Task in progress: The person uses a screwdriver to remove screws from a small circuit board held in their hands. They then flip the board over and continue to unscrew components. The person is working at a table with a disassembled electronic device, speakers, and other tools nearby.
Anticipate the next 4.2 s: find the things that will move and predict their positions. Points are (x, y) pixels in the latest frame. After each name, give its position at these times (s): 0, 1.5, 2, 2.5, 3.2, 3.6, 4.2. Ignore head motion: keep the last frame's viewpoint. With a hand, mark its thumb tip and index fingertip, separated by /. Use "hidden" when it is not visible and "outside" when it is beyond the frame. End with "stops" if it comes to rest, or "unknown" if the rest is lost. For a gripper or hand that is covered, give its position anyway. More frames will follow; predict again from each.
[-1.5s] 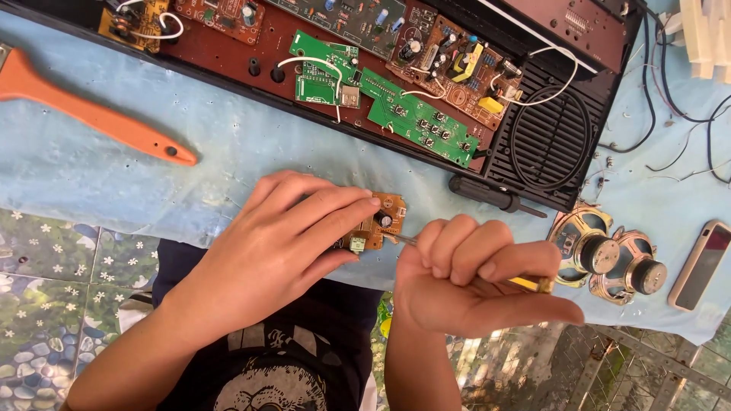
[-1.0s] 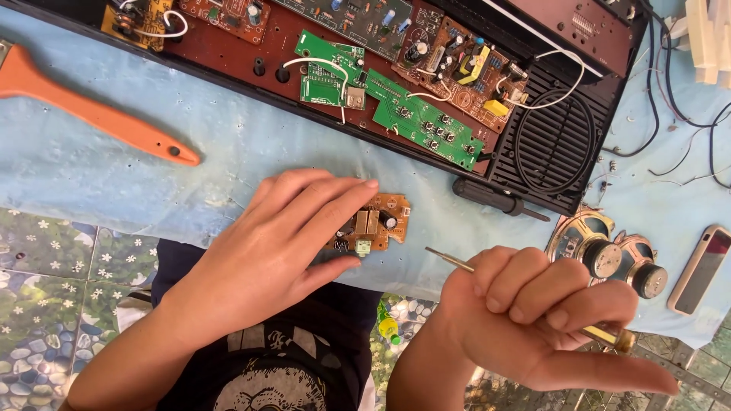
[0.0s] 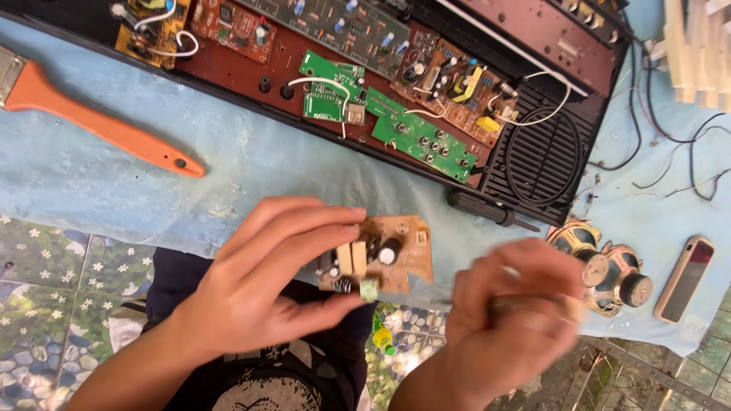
small brown circuit board: (371, 255) (370, 326) (382, 304) (381, 294) (414, 260) (441, 276) (473, 226)
clear-handled screwdriver with brass cap: (520, 306) (410, 351) (397, 328) (396, 315) (425, 286) (443, 289) (473, 253)
left hand: (368, 294)/(357, 233) (367, 302)/(346, 313) (373, 277)/(361, 290) (369, 261)/(334, 288) (406, 214)/(387, 259) (432, 250)/(416, 291) (462, 186)/(458, 240)
right hand: (549, 292)/(512, 263) (353, 341)/(389, 307) (348, 305)/(400, 276) (355, 280)/(399, 260) (390, 258)/(430, 241) (409, 263)/(453, 247) (449, 229)/(495, 209)

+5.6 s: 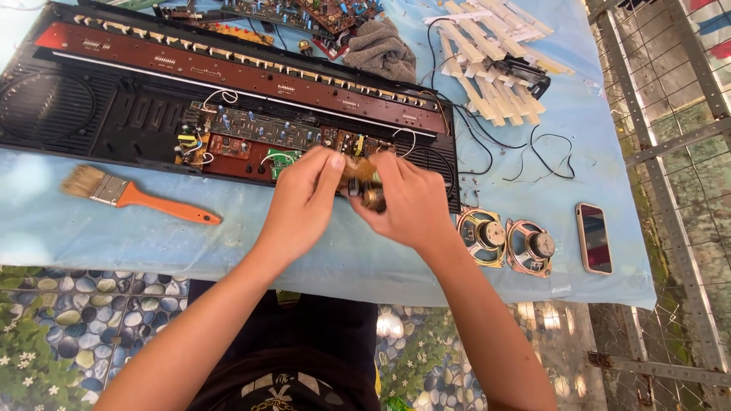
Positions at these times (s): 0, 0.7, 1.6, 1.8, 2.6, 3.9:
small brown circuit board: (361, 179) (371, 231) (370, 257) (380, 270) (372, 265) (365, 278)
clear-handled screwdriver with brass cap: (375, 198) (397, 262) (398, 299) (415, 300) (412, 291) (416, 299)
left hand: (333, 154)/(354, 175) (348, 219)/(354, 207) (350, 258)/(353, 242) (348, 276)/(352, 278) (349, 268)/(357, 251) (334, 267)/(326, 280)
right hand: (355, 195)/(370, 166) (349, 244)/(371, 230) (359, 282)/(379, 255) (400, 275)/(397, 271) (367, 293)/(383, 248) (358, 296)/(370, 280)

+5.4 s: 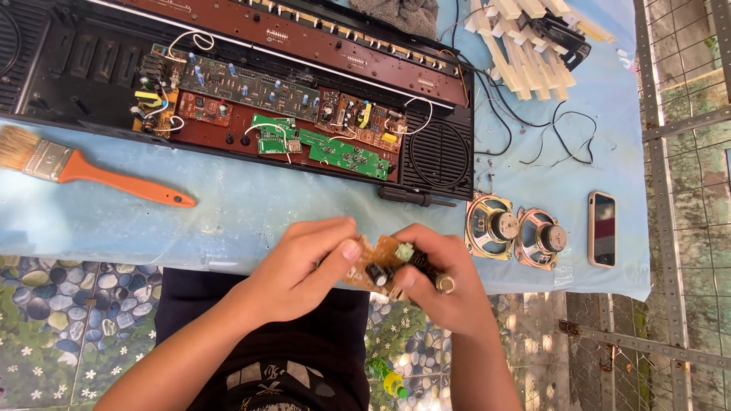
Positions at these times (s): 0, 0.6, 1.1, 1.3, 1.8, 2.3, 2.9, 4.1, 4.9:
small brown circuit board: (386, 265) (380, 248) (371, 252) (371, 257) (366, 276) (365, 281) (357, 255) (314, 217) (304, 216)
clear-handled screwdriver with brass cap: (443, 282) (435, 275) (414, 296) (410, 303) (393, 319) (394, 325) (398, 287) (401, 246) (383, 223)
left hand: (351, 239)/(352, 266) (338, 241)/(366, 221) (340, 243)/(356, 225) (343, 247)/(353, 238) (344, 257)/(333, 258) (340, 264)/(325, 264) (319, 237)/(336, 230) (280, 214)/(291, 204) (231, 210)/(213, 249)
right hand: (393, 271)/(384, 265) (387, 251)/(377, 239) (362, 265)/(366, 249) (359, 270)/(364, 254) (347, 289)/(371, 263) (344, 294)/(368, 267) (352, 312)/(371, 218) (359, 241)/(373, 200) (406, 224)/(400, 233)

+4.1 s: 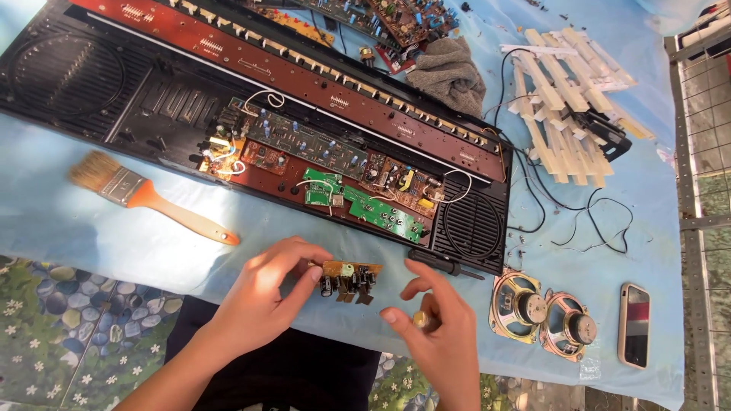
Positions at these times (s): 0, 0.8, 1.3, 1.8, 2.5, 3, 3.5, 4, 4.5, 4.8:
small brown circuit board: (349, 279) (341, 277) (346, 290) (366, 312) (367, 305) (364, 301) (366, 305) (366, 301) (375, 302) (381, 304)
clear-handled screwdriver with brass cap: (426, 316) (410, 288) (403, 288) stops
potentiometer with black knob: (367, 55) (367, 55) (367, 55) (367, 55) (367, 55) (367, 55) (367, 55) (388, 64) (413, 75) (406, 200)
left hand: (317, 269)/(328, 260) (275, 263)/(251, 297) (336, 300)/(341, 271) (343, 306)/(355, 302) unknown
right hand: (387, 307)/(405, 266) (435, 296)/(427, 303) (477, 326)/(489, 299) (359, 343)/(414, 294) (389, 317)/(391, 309) (386, 313)/(390, 308) (382, 317)/(393, 307) (390, 322)/(394, 309) (402, 319)/(403, 309) (401, 321)/(410, 310)

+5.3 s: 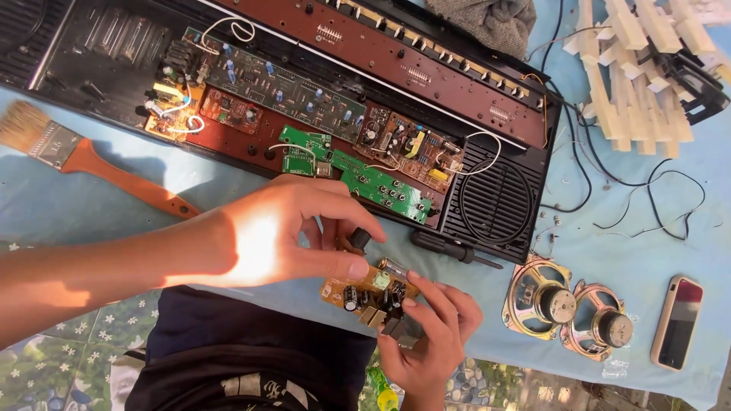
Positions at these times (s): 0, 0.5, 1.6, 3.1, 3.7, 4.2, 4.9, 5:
small brown circuit board: (370, 297) (362, 301) (364, 302) (362, 307) (359, 308) (361, 315) (361, 321) (360, 322)
potentiometer with black knob: (358, 240) (343, 240) (337, 266) (336, 276) (332, 278) (335, 291) (337, 281) (340, 276)
left hand: (365, 270)/(383, 240) (365, 270)/(362, 247) (323, 286)/(331, 263) (331, 288)/(360, 280) (338, 295)/(364, 289) (320, 295)/(360, 299) (333, 302)/(370, 293) (338, 302)/(357, 283)
right hand: (387, 321)/(406, 303) (381, 326)/(401, 306) (380, 331)/(402, 309) (377, 340)/(398, 313) (376, 341)/(396, 313) (378, 338)/(397, 313) (383, 345)/(402, 317) (381, 345)/(402, 318)

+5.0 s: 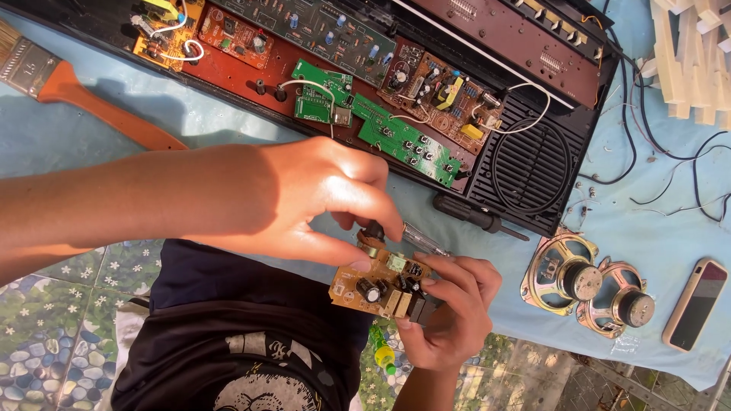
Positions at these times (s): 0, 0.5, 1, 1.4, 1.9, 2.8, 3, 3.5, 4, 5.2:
potentiometer with black knob: (372, 237) (353, 235) (352, 247) (357, 256) (350, 247) (335, 242) (337, 247) (352, 250) (359, 260) (322, 231)
left hand: (365, 266)/(384, 245) (371, 267)/(379, 237) (331, 273)/(369, 238) (325, 251)/(330, 254) (288, 227)/(338, 238) (303, 253)/(345, 231) (304, 253)/(351, 235) (344, 278)/(355, 234) (347, 281)/(361, 247) (303, 240)/(323, 235)
right hand: (404, 312)/(426, 285) (404, 313)/(427, 286) (402, 311)/(426, 285) (399, 317)/(421, 289) (402, 322)/(421, 293) (402, 319)/(425, 290) (402, 319)/(425, 290) (397, 319)/(423, 290) (397, 314)/(422, 288) (403, 311)/(411, 288)

